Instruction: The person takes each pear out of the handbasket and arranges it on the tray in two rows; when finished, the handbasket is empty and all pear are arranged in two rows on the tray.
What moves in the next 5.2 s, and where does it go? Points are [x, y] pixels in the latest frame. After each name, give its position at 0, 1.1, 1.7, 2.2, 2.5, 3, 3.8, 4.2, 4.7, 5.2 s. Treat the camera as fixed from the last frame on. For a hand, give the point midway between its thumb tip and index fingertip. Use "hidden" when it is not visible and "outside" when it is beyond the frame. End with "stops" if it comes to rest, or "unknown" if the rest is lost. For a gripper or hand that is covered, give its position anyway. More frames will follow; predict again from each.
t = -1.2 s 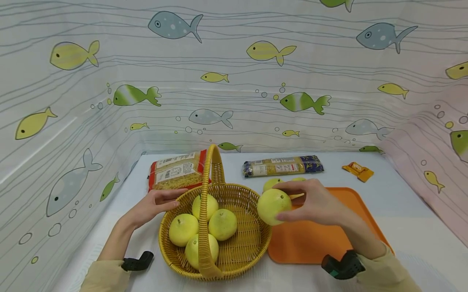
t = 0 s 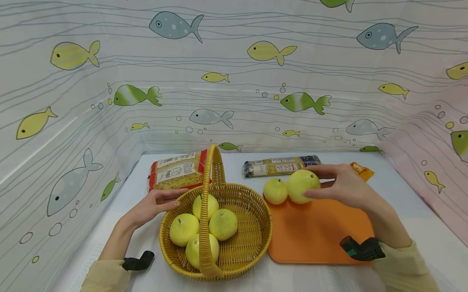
yellow-green pear: [303, 187] [324, 179] [327, 180] [327, 181] [327, 182] [327, 185] [326, 189] stops
right hand: [300, 183] [321, 175] [324, 175] [324, 177] [323, 178] [323, 179] [322, 185] stops

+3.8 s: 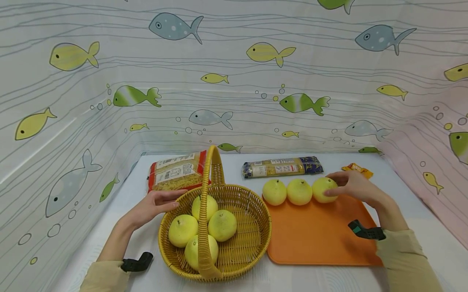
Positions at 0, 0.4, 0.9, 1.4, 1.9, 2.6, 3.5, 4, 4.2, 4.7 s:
right hand: [322, 186] [321, 187] [321, 188] [321, 186] [321, 188] [321, 188] [325, 177] [322, 168] [318, 168] [306, 170]

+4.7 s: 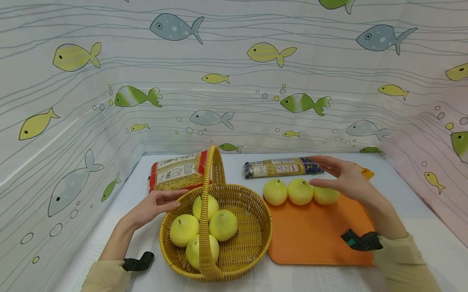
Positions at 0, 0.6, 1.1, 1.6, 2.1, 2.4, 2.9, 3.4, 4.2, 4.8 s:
right hand: [307, 170] [292, 178] [278, 185] [254, 198] [231, 208] [223, 211] [219, 218] [218, 223] stops

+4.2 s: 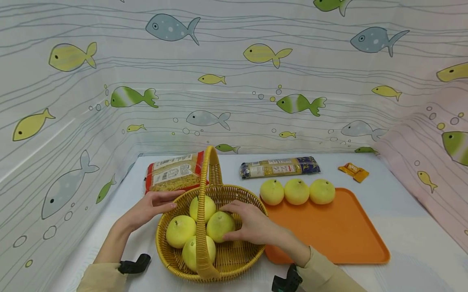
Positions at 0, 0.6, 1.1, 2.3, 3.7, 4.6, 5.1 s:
yellow-green pear: [221, 226] [221, 227] [221, 230] [223, 231] [229, 222] [245, 212] [256, 205]
right hand: [216, 226] [216, 226] [216, 231] [216, 233] [222, 222] [237, 211] [250, 204]

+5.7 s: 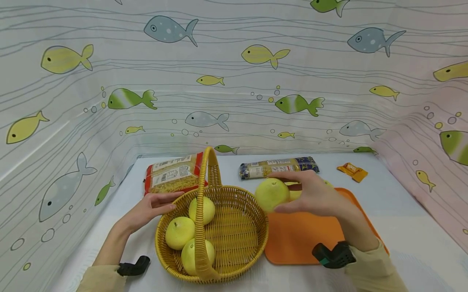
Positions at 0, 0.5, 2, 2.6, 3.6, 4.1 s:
yellow-green pear: [272, 195] [284, 189] [313, 178] [335, 176] [355, 178] [355, 182]
right hand: [267, 196] [279, 189] [309, 176] [332, 172] [355, 175] [354, 178]

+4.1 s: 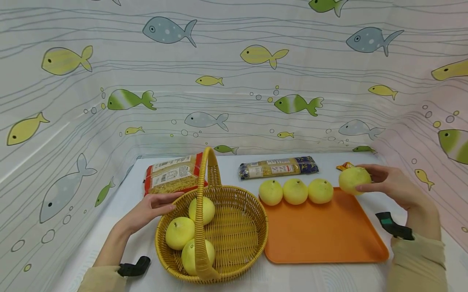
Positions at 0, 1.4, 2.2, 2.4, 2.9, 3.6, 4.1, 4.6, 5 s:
yellow-green pear: [355, 181] [347, 189] stops
right hand: [353, 178] [341, 187] [343, 183] [343, 180] [341, 170] [320, 162] [306, 164] [293, 167] [281, 172]

